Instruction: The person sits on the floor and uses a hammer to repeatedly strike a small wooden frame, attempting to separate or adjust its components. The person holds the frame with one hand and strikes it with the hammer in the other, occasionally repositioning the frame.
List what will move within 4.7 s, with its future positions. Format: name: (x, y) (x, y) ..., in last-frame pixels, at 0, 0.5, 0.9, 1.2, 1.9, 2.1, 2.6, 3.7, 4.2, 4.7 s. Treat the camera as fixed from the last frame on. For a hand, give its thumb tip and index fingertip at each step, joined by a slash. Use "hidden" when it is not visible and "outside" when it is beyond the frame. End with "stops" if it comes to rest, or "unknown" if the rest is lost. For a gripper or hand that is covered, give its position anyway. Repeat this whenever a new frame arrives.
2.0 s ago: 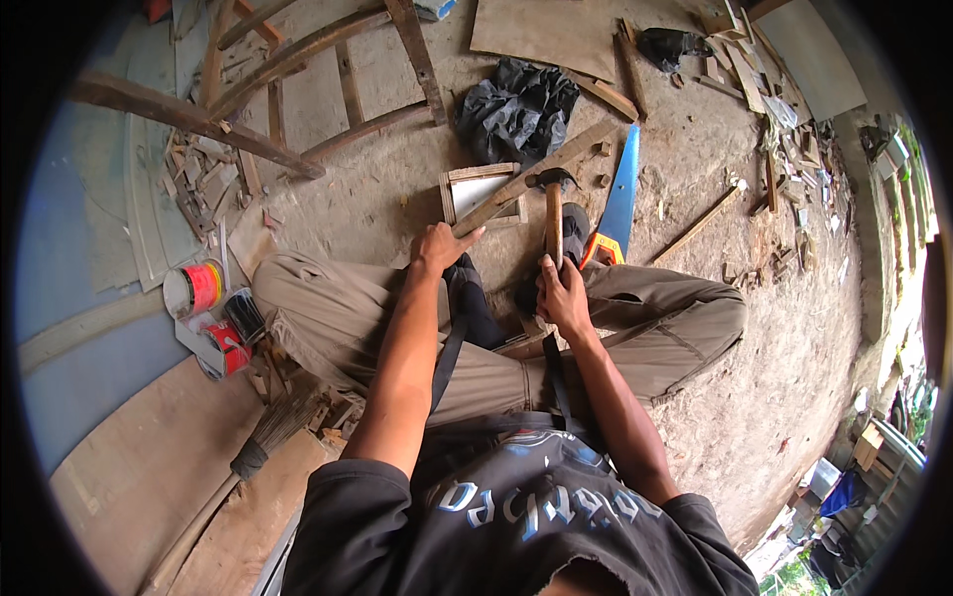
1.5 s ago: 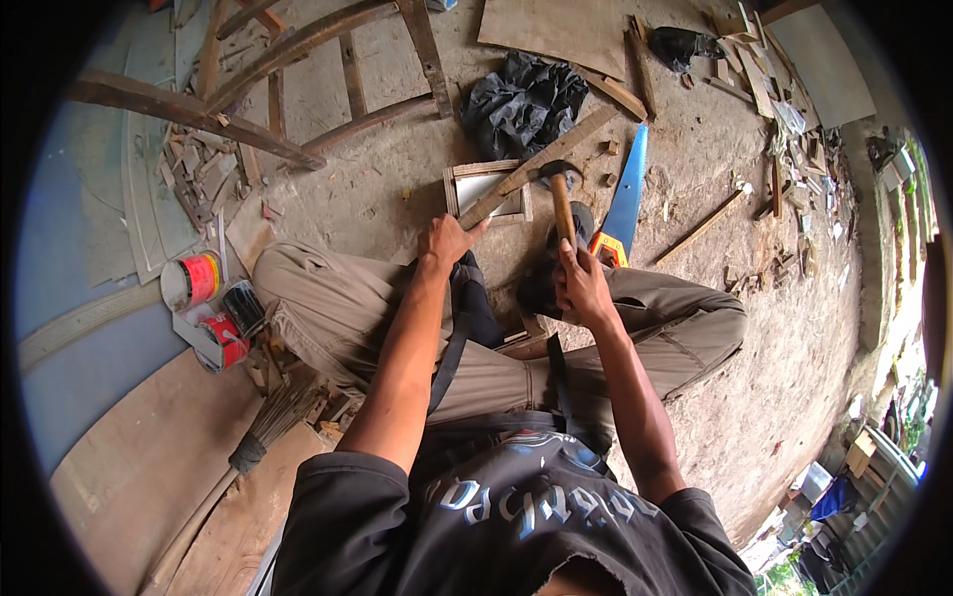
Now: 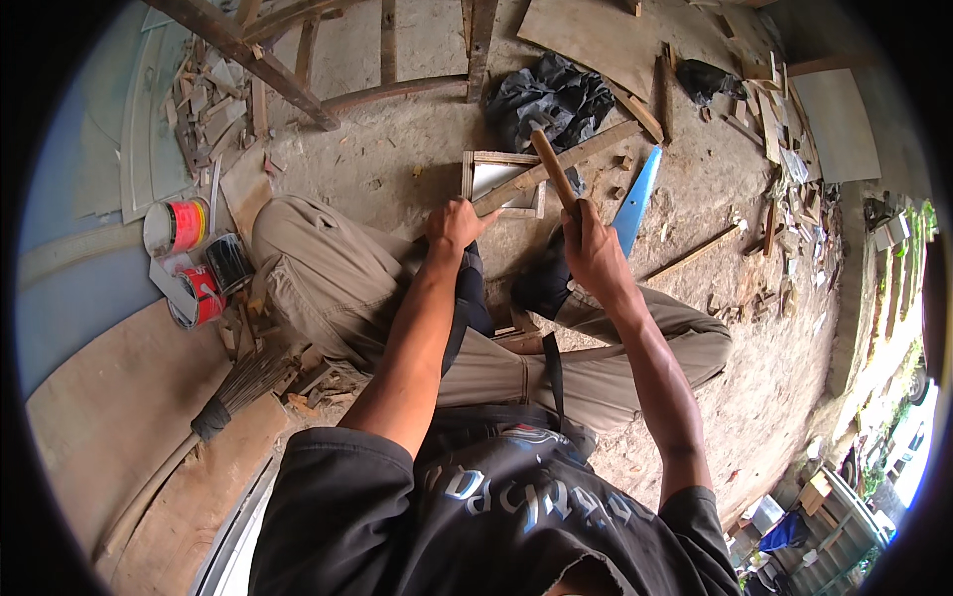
claw hammer with wooden handle: (557, 174) (531, 204) (527, 223) (529, 231) (579, 244) (594, 244) (575, 237) (585, 195) (580, 189) (576, 180)
left hand: (499, 213)/(462, 217) (501, 212)/(464, 214) (499, 213)/(464, 211) (492, 215)/(462, 210) (507, 199)/(475, 164) (533, 198)/(527, 169) (533, 187)/(521, 178) (540, 198)/(519, 166) (526, 193)/(526, 180) (526, 193)/(525, 184)
right hand: (567, 220)/(576, 212) (559, 247)/(569, 229) (547, 259)/(560, 250) (546, 267)/(559, 258) (582, 278)/(576, 294) (589, 276)/(575, 290) (576, 268)/(562, 292) (598, 224)/(594, 248) (592, 221)/(590, 246) (603, 198)/(604, 223)

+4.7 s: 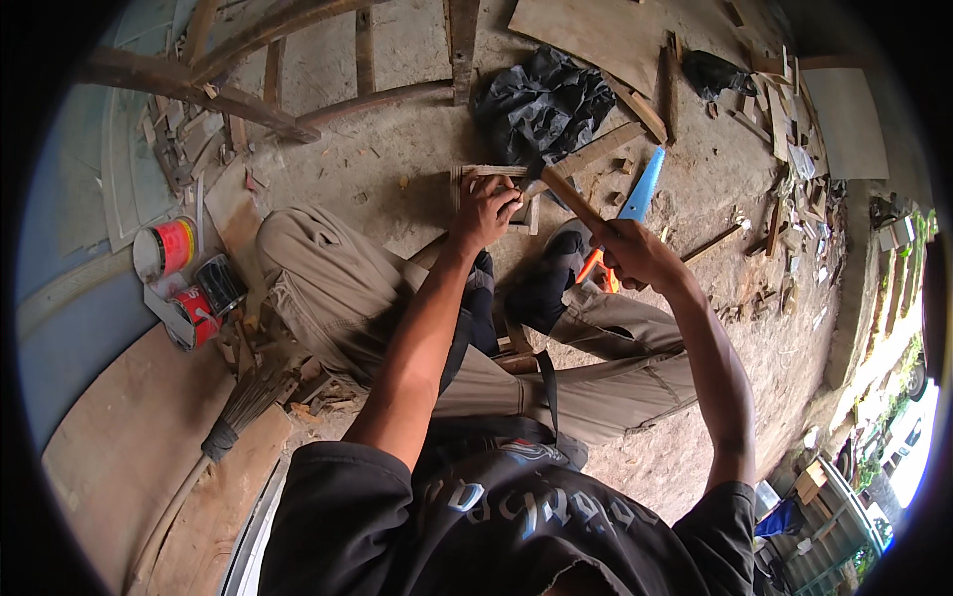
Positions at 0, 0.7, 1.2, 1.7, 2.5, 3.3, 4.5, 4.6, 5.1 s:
claw hammer with wooden handle: (572, 200) (567, 198) (579, 182) (571, 185) (579, 261) (656, 238) (617, 247) (641, 262) (666, 249)
long wooden slat: (532, 188) (532, 189) (534, 186) (534, 184) (533, 181) (580, 178) (460, 176) (458, 181) (455, 235)
left hand: (519, 205)/(518, 194) (519, 206)/(520, 197) (538, 220)/(504, 163) unknown
right hand: (601, 221)/(601, 245) (598, 222)/(604, 246) (600, 218)/(607, 245) (597, 222)/(603, 242) (575, 294)/(557, 309) (619, 263)/(602, 268) (635, 247)/(602, 253) (650, 251)/(618, 258) (638, 278)/(638, 280)

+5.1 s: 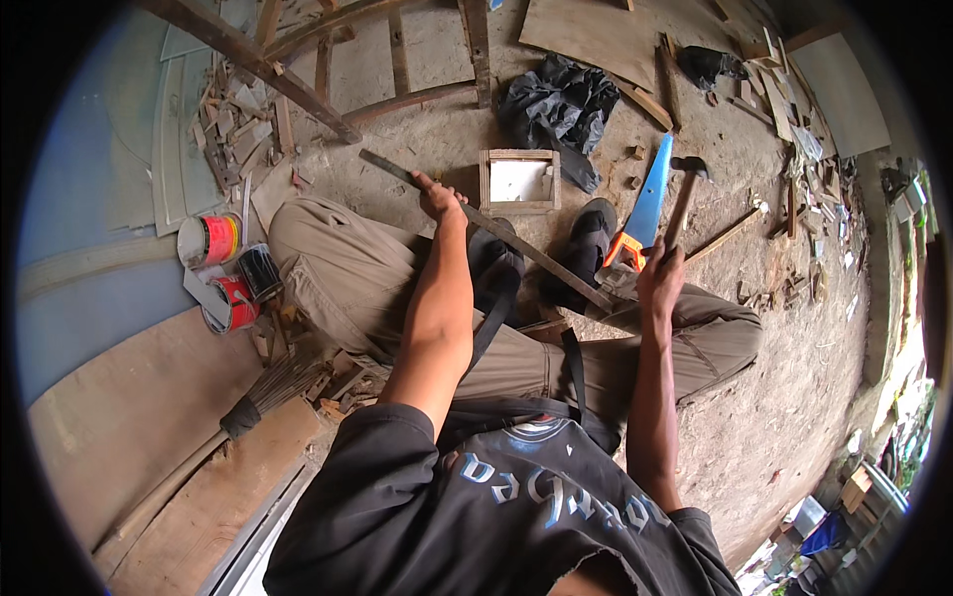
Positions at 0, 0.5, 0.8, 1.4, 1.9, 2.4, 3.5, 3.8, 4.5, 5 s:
claw hammer with wooden handle: (681, 209) (534, 224) (540, 215) (572, 157) (561, 137) (572, 141) (568, 237) (563, 234) (569, 234) (584, 234)
long wooden slat: (487, 225) (481, 203) (480, 203) (475, 204) (500, 206) (513, 208) (522, 215) stops
small wooden box frame with white panel: (520, 182) (520, 182) (520, 182) (519, 181) (547, 182) (559, 176) (554, 167) stops
left hand: (414, 174)/(444, 184) (430, 136)/(458, 156) (431, 135)/(457, 158) (429, 136)/(446, 159) (472, 132)/(487, 153) (492, 149)/(486, 164) (487, 148)/(488, 165) (487, 148)/(488, 165) (488, 145)/(490, 165) (484, 155)/(488, 163)
right hand: (659, 239)/(660, 246) (553, 267)/(564, 254) (551, 254)/(563, 248) (554, 190)/(575, 190) (581, 169)/(591, 158) (579, 173)/(595, 172) (577, 270)/(589, 266) (573, 265)/(586, 265) (581, 271)/(594, 272) (585, 271)/(597, 274)

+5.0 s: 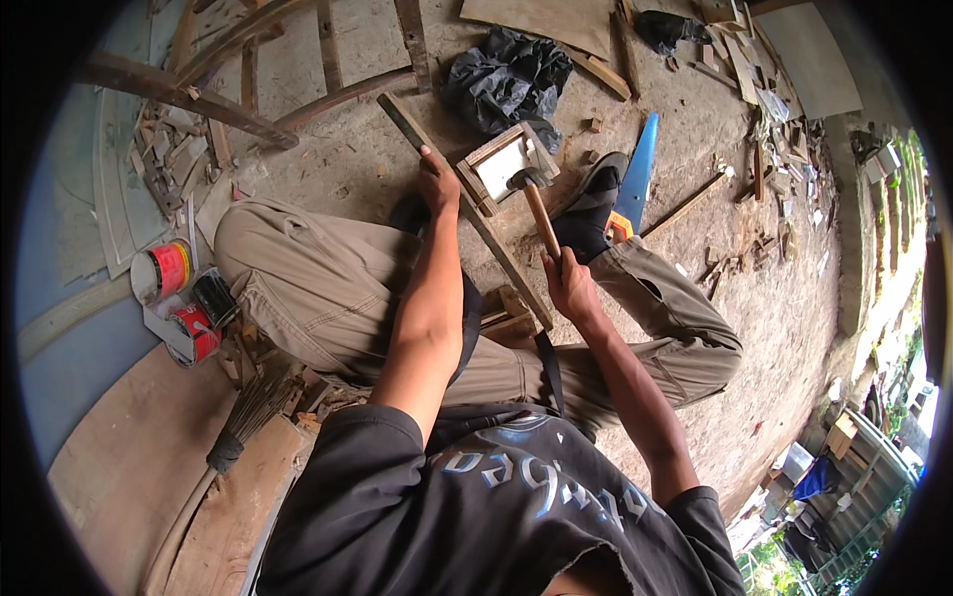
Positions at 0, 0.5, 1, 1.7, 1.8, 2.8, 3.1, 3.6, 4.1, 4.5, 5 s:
claw hammer with wooden handle: (542, 221) (524, 232) (528, 237) (539, 215) (540, 216) (527, 250) (538, 229) (543, 222) (528, 175) (536, 173) (572, 163)
long wooden slat: (471, 210) (476, 214) (479, 214) (471, 210) (473, 210) (474, 217) (475, 214) (472, 212) (470, 202) (489, 186) (513, 175)
left hand: (428, 146)/(434, 152) (432, 144)/(439, 161) (439, 143)/(445, 163) (425, 137)/(452, 160) (422, 139)/(451, 160) (434, 153)/(457, 176) (434, 151)/(459, 173) (429, 143)/(452, 167) (420, 133)/(451, 153) (449, 114)/(480, 137) (477, 96)/(513, 126)
right hand: (546, 259)/(559, 261) (532, 268)/(546, 263) (535, 268)/(548, 265) (546, 258)/(558, 258) (545, 258)/(557, 257) (538, 271)/(552, 278) (546, 263)/(557, 269) (546, 251)/(562, 265) (503, 203)/(510, 228) (515, 198)/(514, 224) (546, 199)/(541, 220)

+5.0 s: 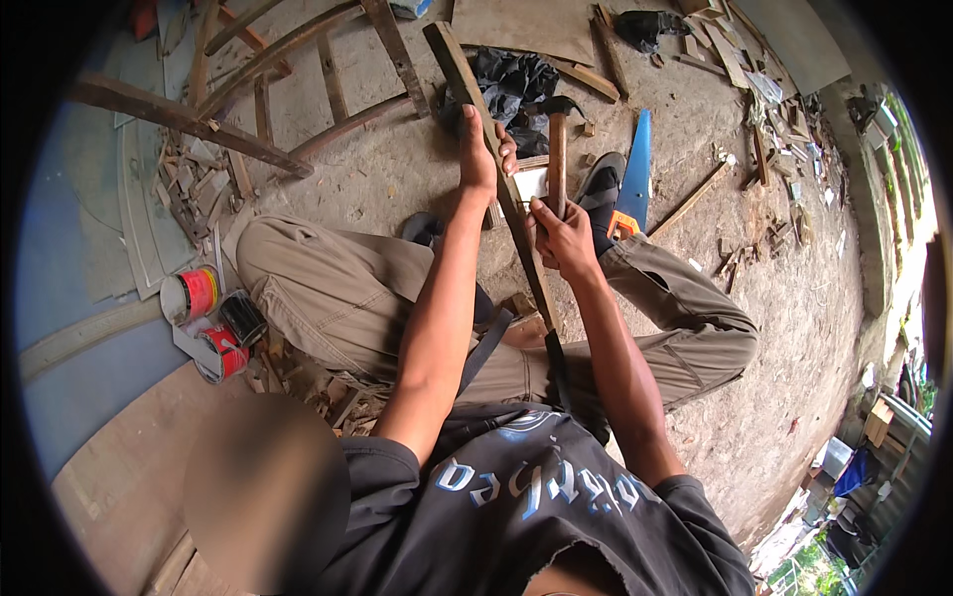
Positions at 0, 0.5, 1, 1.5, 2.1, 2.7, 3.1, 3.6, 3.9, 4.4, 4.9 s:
claw hammer with wooden handle: (557, 161) (561, 152) (534, 186) (546, 230) (545, 251) (550, 240) (549, 224) (535, 241) (537, 241) (565, 267) (555, 229)
long wooden slat: (503, 179) (513, 189) (483, 229) (486, 227) (490, 228) (490, 230) (487, 234) (492, 237) (495, 241) (496, 242) (486, 241)
left hand: (459, 109)/(499, 134) (482, 103)/(507, 138) (438, 169)/(460, 188) (440, 173)/(462, 193) (443, 173)/(463, 195) (443, 174)/(462, 194) (437, 174)/(468, 195) (431, 177)/(463, 194) (435, 179)/(470, 203) (444, 182)/(472, 204) (430, 186)/(463, 201)
right hand: (537, 198)/(535, 218) (541, 185)/(538, 204) (536, 216)/(544, 229) (559, 259)/(569, 264) (551, 270)/(561, 269) (558, 264)/(565, 263) (561, 254)/(572, 259) (554, 267)/(567, 268) (553, 265)/(566, 265) (560, 269)/(568, 263) (565, 252)/(576, 260)

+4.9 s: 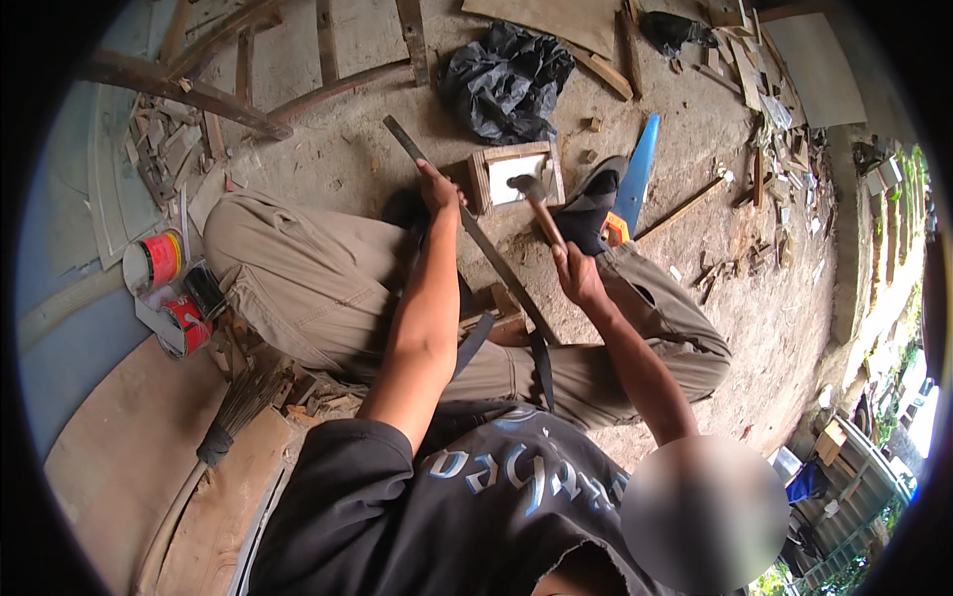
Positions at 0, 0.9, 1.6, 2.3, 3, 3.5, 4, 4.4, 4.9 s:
claw hammer with wooden handle: (546, 223) (534, 208) (560, 197) (543, 207) (582, 253) (580, 251) (610, 249) (545, 256) (548, 270)
long wooden slat: (471, 225) (475, 204) (491, 161) (489, 170) (516, 154) (528, 161) (534, 145) (501, 174) (487, 178)
left hand: (418, 160)/(451, 179) (406, 151)/(452, 162) (447, 81)/(474, 105) (469, 86)/(471, 116) (539, 126)/(529, 127) (554, 135)/(548, 146) (572, 123)/(552, 151) (413, 171)/(500, 118) (373, 93)/(479, 92)
right hand: (554, 249)/(564, 258) (521, 268)/(545, 249) (532, 254)/(554, 241) (528, 255)/(548, 246) (571, 296)/(573, 303) (576, 298)/(575, 306) (603, 301)/(592, 312) (549, 309)/(550, 321) (574, 305)/(544, 315)

